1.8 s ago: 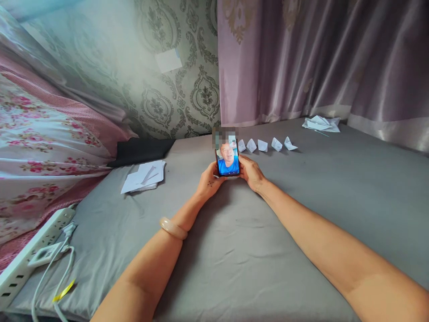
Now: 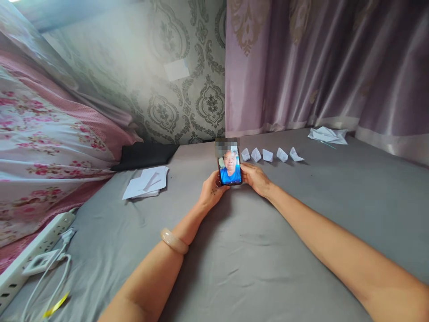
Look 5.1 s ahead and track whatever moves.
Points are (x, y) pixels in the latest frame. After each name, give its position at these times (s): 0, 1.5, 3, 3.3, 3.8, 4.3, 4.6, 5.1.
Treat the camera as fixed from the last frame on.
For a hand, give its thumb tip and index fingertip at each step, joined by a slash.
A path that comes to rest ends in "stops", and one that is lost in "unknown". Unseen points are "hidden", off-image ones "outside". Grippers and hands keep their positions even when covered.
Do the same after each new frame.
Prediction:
left hand: (228, 187)/(225, 173) (253, 182)/(251, 187) unknown
right hand: (237, 164)/(232, 166) (242, 166)/(240, 160) stops

